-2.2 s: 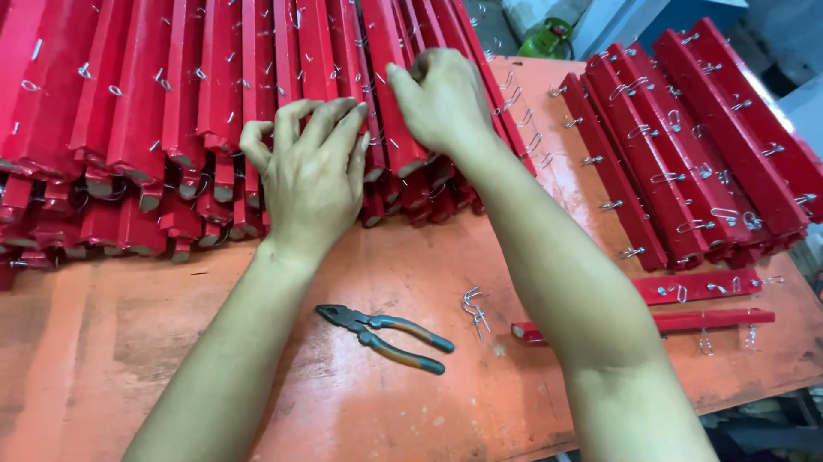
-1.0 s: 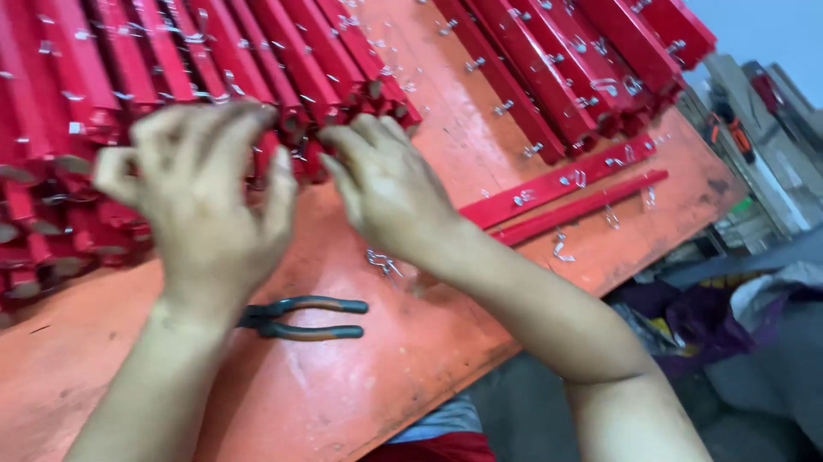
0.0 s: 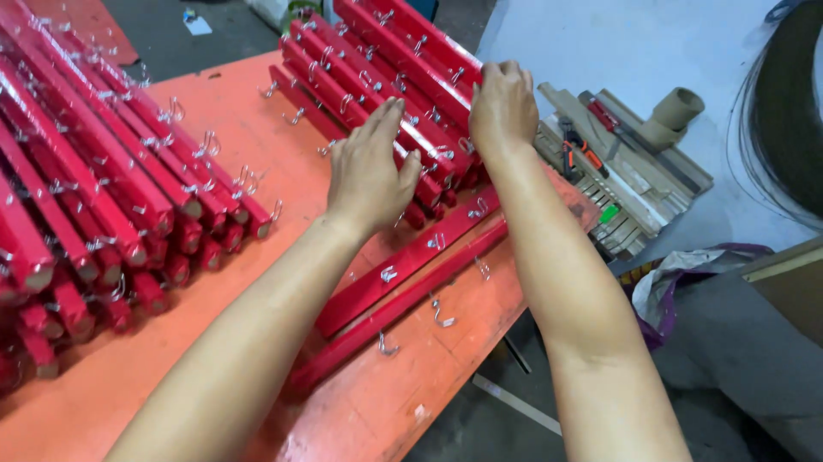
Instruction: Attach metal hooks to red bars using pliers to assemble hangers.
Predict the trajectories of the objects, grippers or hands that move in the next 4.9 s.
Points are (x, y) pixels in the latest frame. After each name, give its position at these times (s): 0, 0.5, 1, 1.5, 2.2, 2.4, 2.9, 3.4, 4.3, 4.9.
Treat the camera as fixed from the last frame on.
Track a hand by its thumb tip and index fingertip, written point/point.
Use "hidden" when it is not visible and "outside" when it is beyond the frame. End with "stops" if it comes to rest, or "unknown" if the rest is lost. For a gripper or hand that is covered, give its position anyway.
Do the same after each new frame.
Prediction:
red bar with metal hooks: (431, 38) (429, 23) outside (50, 280) outside outside outside hidden outside outside
left hand: (413, 154)/(401, 101) (443, 146)/(437, 99) (417, 136)/(410, 101) (166, 239)/(188, 234) outside outside outside outside outside outside
right hand: (474, 84)/(484, 75) (484, 91)/(498, 87) (492, 73)/(506, 76) (295, 376)/(314, 356) outside outside outside outside outside outside

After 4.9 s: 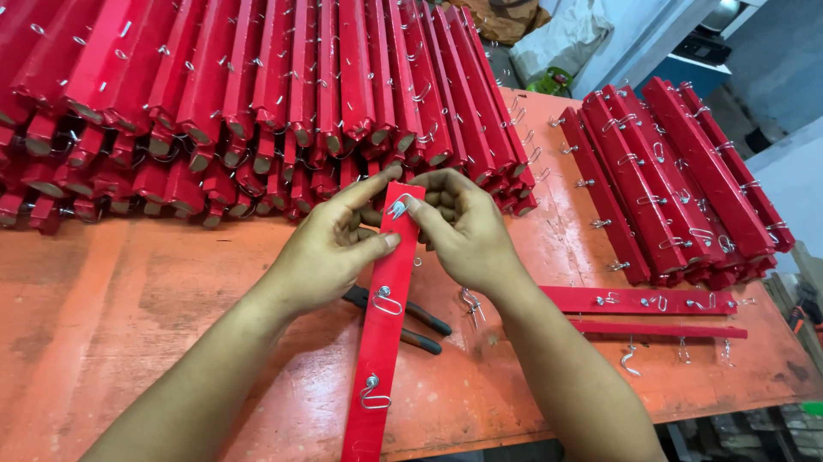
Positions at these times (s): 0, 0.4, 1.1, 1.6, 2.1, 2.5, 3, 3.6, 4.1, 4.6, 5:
red bar with metal hooks: (381, 327) (383, 330) (377, 323) (375, 322) (369, 331) (354, 337) (343, 338) (349, 349) (340, 352) stops
pliers with teal and orange handles: (404, 321) (404, 321) (404, 321) (404, 321) (404, 321) (404, 321) (404, 321) (379, 306) (419, 271) (423, 265) (415, 261)
left hand: (398, 238)/(400, 170) (401, 238)/(403, 177) (361, 208)/(385, 170) (368, 210)/(374, 193) (271, 184)/(341, 147) (349, 124)/(383, 195) (332, 130)/(368, 189) (366, 180)/(358, 211) (355, 194)/(353, 215) (350, 201)/(350, 213) (347, 203)/(350, 211)
right hand: (409, 201)/(410, 194) (412, 200)/(407, 189) (419, 230)/(374, 237) (394, 260)/(370, 241) (378, 279)/(357, 268) (365, 293)/(342, 279) (362, 297)/(352, 284) (392, 340)/(396, 296) (434, 280)/(405, 276) (444, 264)/(413, 267) (427, 261)/(421, 285)

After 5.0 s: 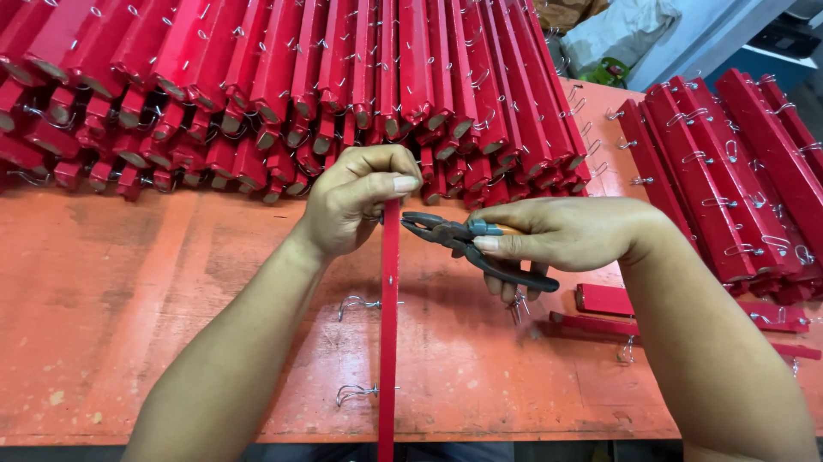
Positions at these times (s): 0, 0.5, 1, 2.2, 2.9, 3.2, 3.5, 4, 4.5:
red bar with metal hooks: (388, 327) (383, 325) (383, 329) (388, 327) (381, 330) (372, 335) (381, 337) (380, 340) (370, 337)
pliers with teal and orange handles: (472, 244) (467, 241) (416, 284) (418, 291) (412, 289) (457, 299) (457, 315) (455, 315) (411, 346)
left hand: (409, 182)/(410, 191) (403, 175)/(407, 187) (394, 170)/(397, 186) (348, 216)/(404, 203) (387, 219)/(393, 240) (379, 249)/(390, 234) (393, 257)/(399, 234) (396, 268)/(402, 236) (373, 244)/(380, 229)
right hand: (483, 245)/(474, 269) (470, 225)/(467, 261) (433, 261)/(395, 304) (390, 328)/(390, 289) (395, 329)/(393, 298) (464, 306)/(451, 319) (467, 323)/(453, 336) (461, 318)/(462, 344) (423, 319)/(428, 392)

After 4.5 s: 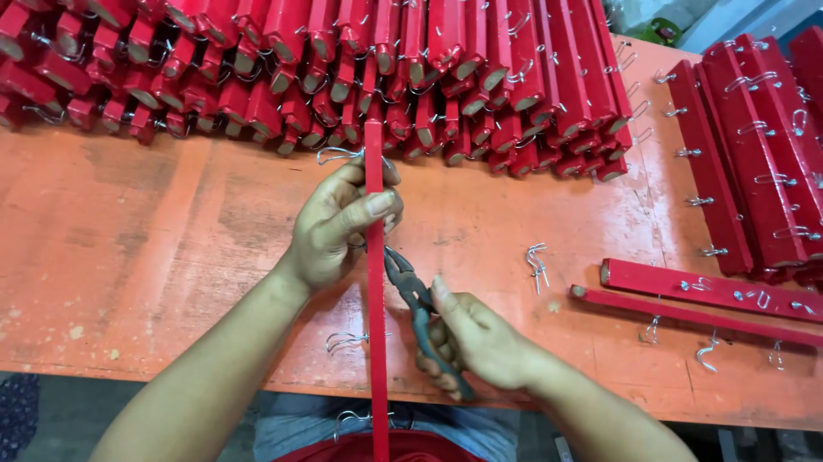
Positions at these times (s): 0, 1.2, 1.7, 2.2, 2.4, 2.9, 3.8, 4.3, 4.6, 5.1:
red bar with metal hooks: (377, 295) (483, 160) (458, 158) (450, 159) (438, 166) (432, 148) (421, 146) (426, 157) (420, 162) (427, 188)
pliers with teal and orange handles: (419, 308) (513, 176) (486, 172) (486, 173) (479, 177) (511, 201) (486, 219) (458, 230) (465, 222) (472, 211)
left hand: (384, 198)/(393, 183) (442, 176)/(443, 152) (340, 93)/(423, 71) (433, 89)/(477, 70) (452, 109)/(472, 58) (467, 142)/(458, 94) (451, 129)/(439, 89) (424, 85)/(439, 94) (403, 53)/(440, 110) (385, 108)/(415, 106)
right hand: (434, 282)/(434, 356) (473, 215)/(468, 191) (434, 221)/(448, 197) (432, 229)/(449, 193) (451, 232)/(458, 192) (526, 205)/(511, 224) (492, 188)/(492, 261) (451, 234)/(442, 263) (450, 240)/(450, 243) (463, 241)/(445, 215)

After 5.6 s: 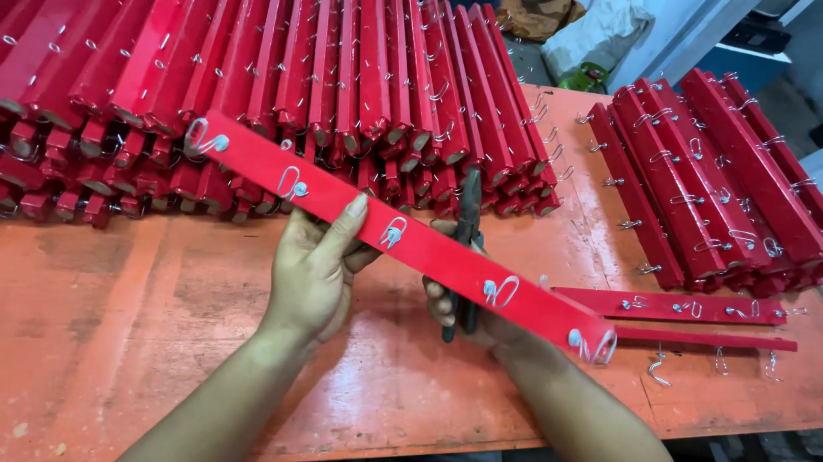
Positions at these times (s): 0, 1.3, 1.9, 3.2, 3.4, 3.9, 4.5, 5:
red bar with metal hooks: (399, 236) (449, 240) (436, 266) (372, 288) (368, 289) (365, 289) (368, 293) (362, 302)
pliers with teal and orange handles: (465, 244) (477, 253) (469, 236) (400, 281) (396, 283) (396, 290) (403, 286) (448, 281)
left hand: (356, 206)/(345, 185) (404, 284)/(457, 304) (347, 184)/(368, 184) (376, 255)/(388, 218) (372, 261)/(382, 219) (387, 263)/(390, 228) (392, 275)/(387, 242) (388, 281)/(381, 238)
right hand: (478, 243)/(433, 259) (488, 215)/(469, 222) (452, 236)/(439, 249) (369, 313)/(391, 308) (363, 314)/(383, 306) (359, 318)/(387, 313) (376, 318)/(389, 310) (460, 296)/(443, 301)

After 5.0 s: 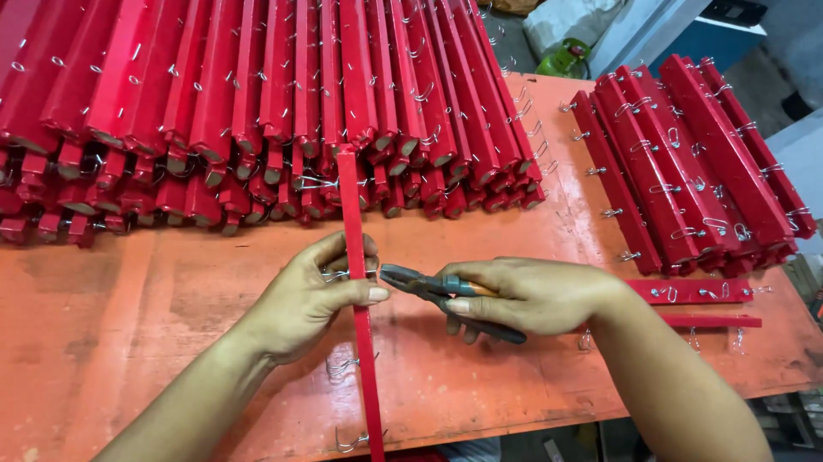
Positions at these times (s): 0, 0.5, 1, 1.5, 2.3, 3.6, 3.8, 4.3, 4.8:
red bar with metal hooks: (363, 314) (361, 313) (352, 313) (371, 295) (377, 290) (370, 293) (369, 294) (367, 298) (363, 297)
pliers with teal and orange handles: (445, 293) (438, 288) (394, 319) (416, 279) (401, 271) (396, 277) (395, 274) (391, 277) (390, 280)
left hand: (387, 294)/(377, 250) (386, 295)/(377, 251) (367, 282)/(359, 243) (386, 248)/(390, 227) (339, 154)/(329, 164) (341, 171)/(323, 186) (339, 178)/(323, 172) (310, 141)/(354, 129) (320, 151)/(352, 126)
right hand: (457, 308)/(440, 311) (443, 292)/(441, 317) (402, 293)/(403, 357) (410, 285)/(392, 283) (374, 317)/(392, 296) (366, 321)/(372, 298) (367, 318)/(369, 294) (364, 327)/(364, 296) (363, 330)/(361, 298)

